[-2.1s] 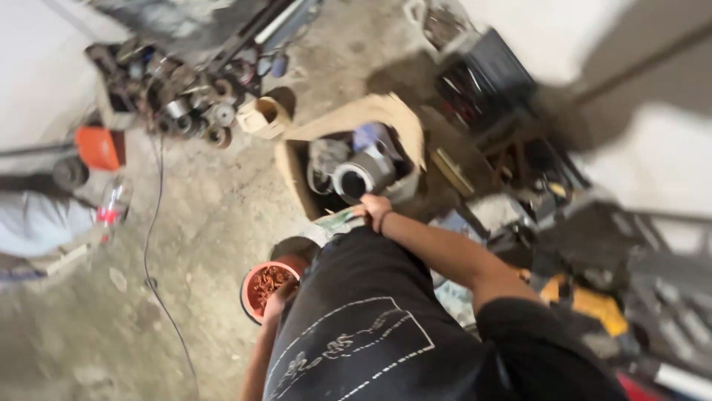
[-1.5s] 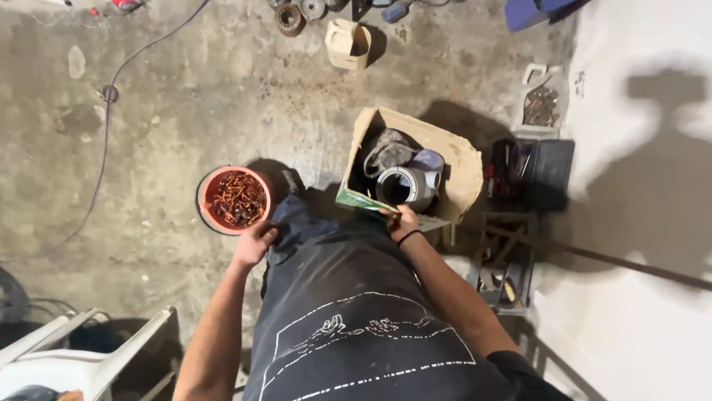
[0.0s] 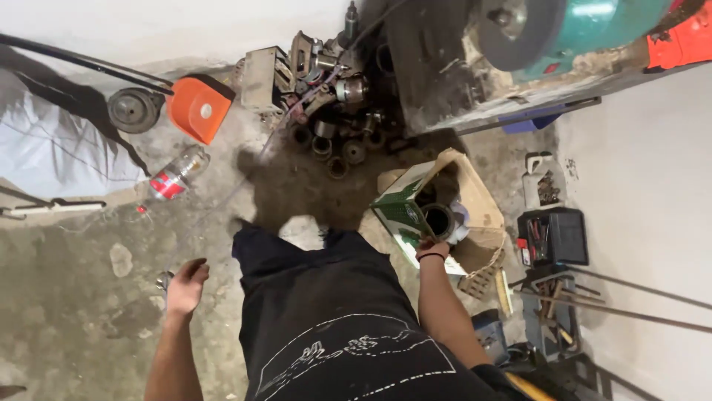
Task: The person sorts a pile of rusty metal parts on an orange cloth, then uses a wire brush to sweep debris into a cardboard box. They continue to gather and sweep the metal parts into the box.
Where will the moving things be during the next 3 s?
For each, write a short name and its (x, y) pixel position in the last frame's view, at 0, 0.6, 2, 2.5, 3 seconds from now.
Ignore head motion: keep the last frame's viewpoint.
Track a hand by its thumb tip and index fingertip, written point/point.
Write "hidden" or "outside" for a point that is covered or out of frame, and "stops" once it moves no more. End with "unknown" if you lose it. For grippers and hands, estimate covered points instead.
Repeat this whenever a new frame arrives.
cardboard box with pipe fittings: (439, 214) (388, 279) (355, 381) outside (270, 389)
left hand: (209, 267)/(207, 260) (80, 212)/(88, 210) (313, 277)/(320, 276) unknown
right hand: (440, 240)/(435, 232) (384, 293)/(378, 285) (314, 400)/(311, 394) outside/(297, 390) (253, 351)/(261, 344)

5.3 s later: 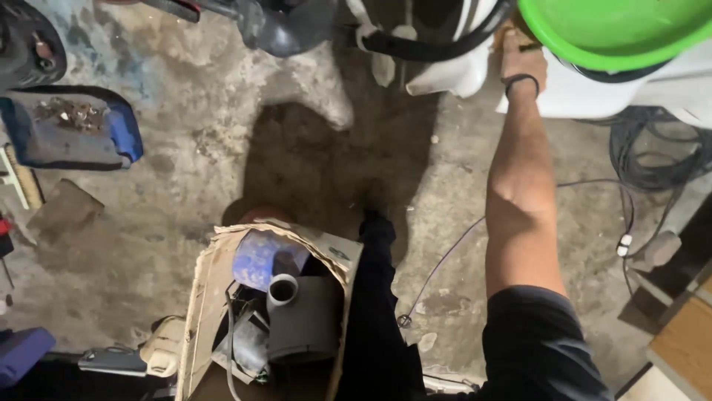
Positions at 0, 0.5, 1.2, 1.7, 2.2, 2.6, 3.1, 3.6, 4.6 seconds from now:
cardboard box with pipe fittings: hidden hidden (238, 361) outside outside outside outside outside outside
orange-bristled brush with black handle: (512, 33) (526, 63) outside outside outside outside outside outside outside
right hand: (509, 31)/(521, 50) (523, 93)/(538, 102) outside outside outside outside outside outside outside

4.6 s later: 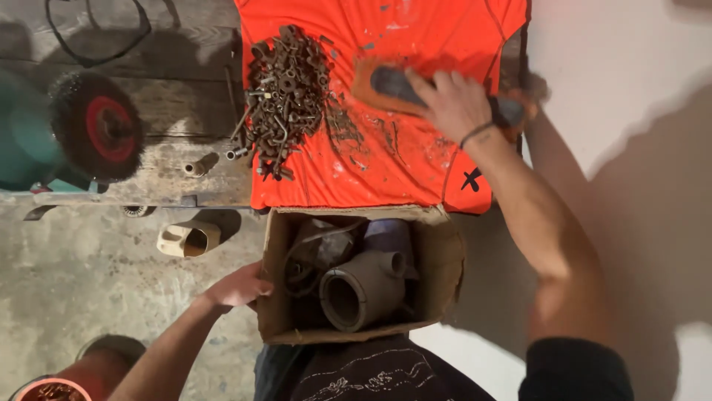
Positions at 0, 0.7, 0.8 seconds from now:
orange-bristled brush with black handle: (445, 95) (423, 146) (431, 159)
right hand: (421, 114)/(409, 71) (409, 158)/(394, 121) (417, 170)/(399, 132)

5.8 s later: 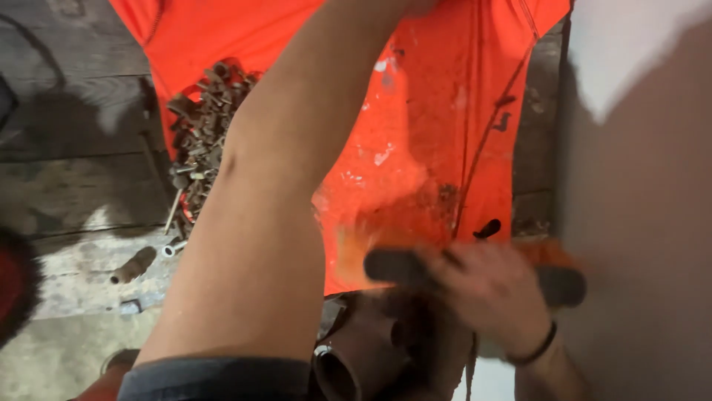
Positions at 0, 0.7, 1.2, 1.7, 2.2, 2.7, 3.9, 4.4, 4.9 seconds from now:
orange-bristled brush with black handle: (467, 270) (395, 206) (415, 230) (430, 221) (446, 215) (443, 211) (436, 209) (393, 218) (395, 191)
right hand: (446, 281)/(419, 245) (378, 215)/(342, 171) (396, 234)/(382, 192) (413, 227)/(416, 189) (422, 221)/(437, 177) (426, 221)/(433, 176) (423, 219)/(431, 178) (381, 224)/(372, 181) (379, 203)/(372, 157)

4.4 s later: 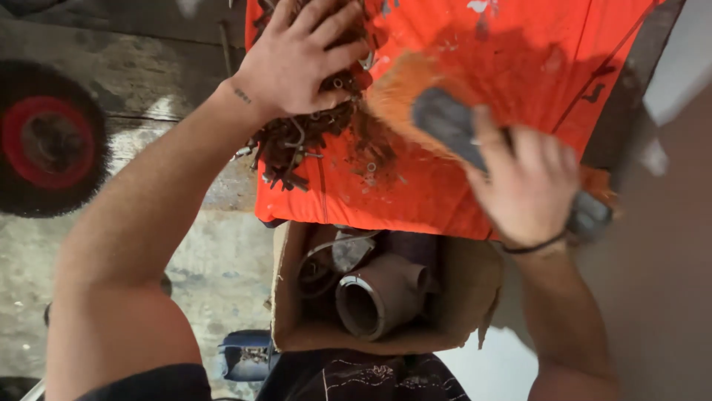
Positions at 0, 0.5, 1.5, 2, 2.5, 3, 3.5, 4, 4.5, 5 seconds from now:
orange-bristled brush with black handle: (501, 154) (503, 129) (494, 139) (479, 204) (467, 197) (439, 208) (435, 229) (447, 273) (466, 235) (456, 245)
left hand: (344, 95)/(364, 44) (355, 178)/(359, 169) (354, 72)/(364, 30) (361, 73)/(368, 48) (345, 129)/(356, 119) (336, 130)/(361, 120) (339, 131)/(360, 116) (336, 126)/(357, 112) (348, 135)/(353, 130) (328, 136)/(339, 129)
right hand: (478, 160)/(494, 111) (477, 140)/(494, 88) (465, 152)/(474, 94) (458, 219)/(428, 187) (454, 221)/(431, 181) (424, 227)/(400, 187) (425, 230)/(391, 196) (434, 273)/(410, 233) (442, 240)/(429, 194) (428, 245)/(407, 201)

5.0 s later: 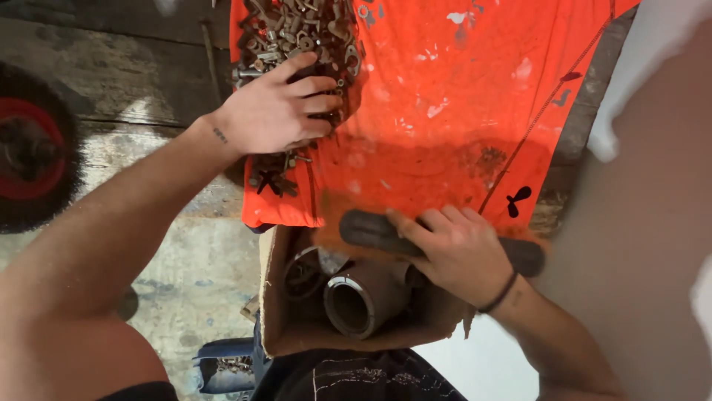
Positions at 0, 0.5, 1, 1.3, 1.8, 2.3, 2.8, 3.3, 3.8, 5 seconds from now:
cardboard box with pipe fittings: (362, 294) (362, 294) (362, 294) (362, 294) (362, 294) (355, 282) (351, 283) (360, 274) (294, 301) outside
orange-bristled brush with black handle: (438, 237) (445, 223) (451, 228) (484, 202) (496, 161) (511, 146) (474, 302) (487, 321) (464, 357) (248, 246)
left hand: (310, 133)/(321, 126) (311, 130)/(324, 125) (308, 135)/(329, 126) (311, 143)/(341, 126) (328, 249)/(347, 220) (302, 326)/(311, 297) (275, 296)/(259, 253) (274, 300)/(283, 281) (218, 362)/(222, 342) outside
right hand: (411, 239)/(391, 196) (421, 252)/(408, 209) (431, 238)/(419, 207) (466, 203)/(455, 172) (476, 169)/(463, 133) (473, 167)/(470, 120) (450, 305)/(441, 276) (465, 325)/(475, 291) (454, 363)/(492, 332) (233, 252)/(249, 233)

